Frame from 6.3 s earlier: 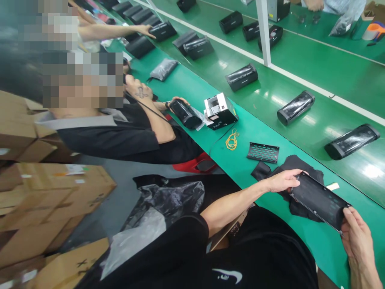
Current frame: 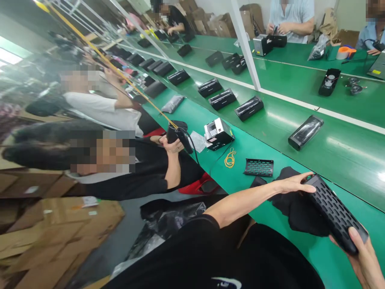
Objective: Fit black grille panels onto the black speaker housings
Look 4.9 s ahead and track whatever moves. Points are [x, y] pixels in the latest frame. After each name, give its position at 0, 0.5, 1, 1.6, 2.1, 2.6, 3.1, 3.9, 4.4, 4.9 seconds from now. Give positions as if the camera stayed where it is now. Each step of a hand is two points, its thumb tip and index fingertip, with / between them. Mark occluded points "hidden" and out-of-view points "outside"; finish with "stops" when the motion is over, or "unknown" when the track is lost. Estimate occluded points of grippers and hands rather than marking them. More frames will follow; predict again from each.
black speaker housing: [332, 215] hidden hidden hidden hidden hidden hidden hidden hidden [299, 143]
black perforated grille panel: [259, 167] [259, 167] [262, 167] [291, 174] stops
black fabric sheet: hidden hidden hidden [313, 213] [313, 215] [311, 216] [311, 216] [311, 217] [322, 219] [319, 215]
left hand: [318, 192]/[314, 174] [291, 158]/[291, 156] [259, 161]/[259, 162] [307, 199]/[307, 191] [314, 212]/[310, 212] [309, 213]/[307, 214] [311, 216]/[308, 210] [313, 212]/[307, 216] [304, 210]/[301, 210] [301, 211]/[298, 208]

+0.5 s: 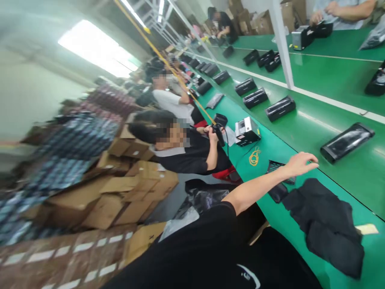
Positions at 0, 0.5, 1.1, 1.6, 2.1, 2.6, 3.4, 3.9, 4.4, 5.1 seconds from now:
black perforated grille panel: [278, 169] [284, 170] [315, 187] stops
black fabric sheet: hidden hidden [336, 238] [337, 240] [334, 240] [334, 240] [333, 242] [347, 248] [344, 243] [339, 236]
left hand: [319, 169]/[318, 166] [282, 163]/[282, 165] [331, 220]/[333, 210] [338, 238]/[332, 235] [332, 237]/[329, 236] [334, 240]/[330, 232] [337, 237]/[328, 238] [326, 230]/[321, 228] [322, 230]/[319, 224] [331, 210]/[327, 222]

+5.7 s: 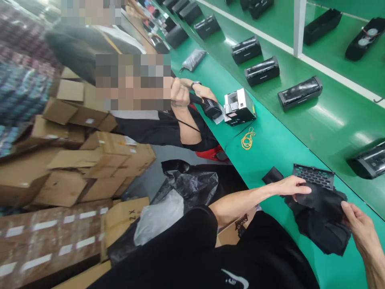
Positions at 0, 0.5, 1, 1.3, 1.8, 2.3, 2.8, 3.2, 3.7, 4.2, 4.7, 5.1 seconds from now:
black perforated grille panel: [313, 177] [313, 177] [316, 179] [316, 179] [320, 181] [330, 208] [333, 228] [342, 232] [345, 238] [345, 231] [344, 232] [347, 237]
black fabric sheet: [322, 202] [314, 196] [315, 185] [314, 186] [317, 189] [327, 209] [331, 225] [338, 228] [342, 234] [342, 228] [341, 229] [344, 234]
left hand: [314, 189]/[304, 194] [292, 181]/[297, 184] [295, 173]/[302, 175] [290, 176]/[299, 174] [306, 170]/[305, 168] [312, 184]/[321, 178] [316, 199]/[327, 194] [326, 205]/[329, 196] [322, 215]/[329, 196] [322, 213]/[328, 192] [324, 214]/[332, 195] [326, 216]/[334, 196]

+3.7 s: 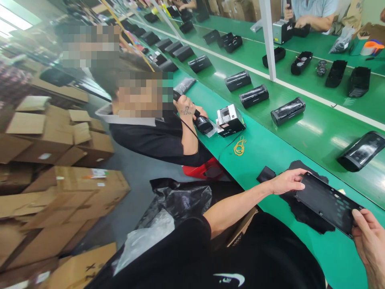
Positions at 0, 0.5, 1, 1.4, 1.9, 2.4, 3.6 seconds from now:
black perforated grille panel: [328, 203] [328, 200] [327, 200] [329, 203] [331, 203] [330, 202] [320, 201]
black fabric sheet: [327, 204] [327, 201] [325, 201] [328, 204] [330, 204] [329, 203] [318, 203]
left hand: [308, 190]/[312, 177] [308, 189]/[311, 175] [309, 188]/[314, 176] [310, 189]/[316, 175] [312, 190]/[317, 176] [308, 191]/[315, 176] [323, 179]/[334, 208]
right hand: [352, 209]/[357, 213] [347, 217]/[352, 209] [352, 216]/[353, 212] [350, 220]/[351, 207] [354, 223]/[355, 210] [356, 215]/[351, 212] [367, 185]/[361, 190]

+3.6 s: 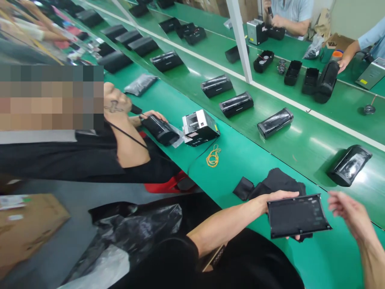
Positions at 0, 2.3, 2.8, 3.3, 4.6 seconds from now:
black perforated grille panel: [298, 216] hidden hidden hidden [317, 207]
black speaker housing: hidden [352, 185] [351, 217] [325, 191] [311, 212]
left hand: [300, 191]/[312, 220] [324, 181]/[328, 150] [309, 195]/[331, 150] [294, 189]/[299, 156] [299, 184]/[296, 176]

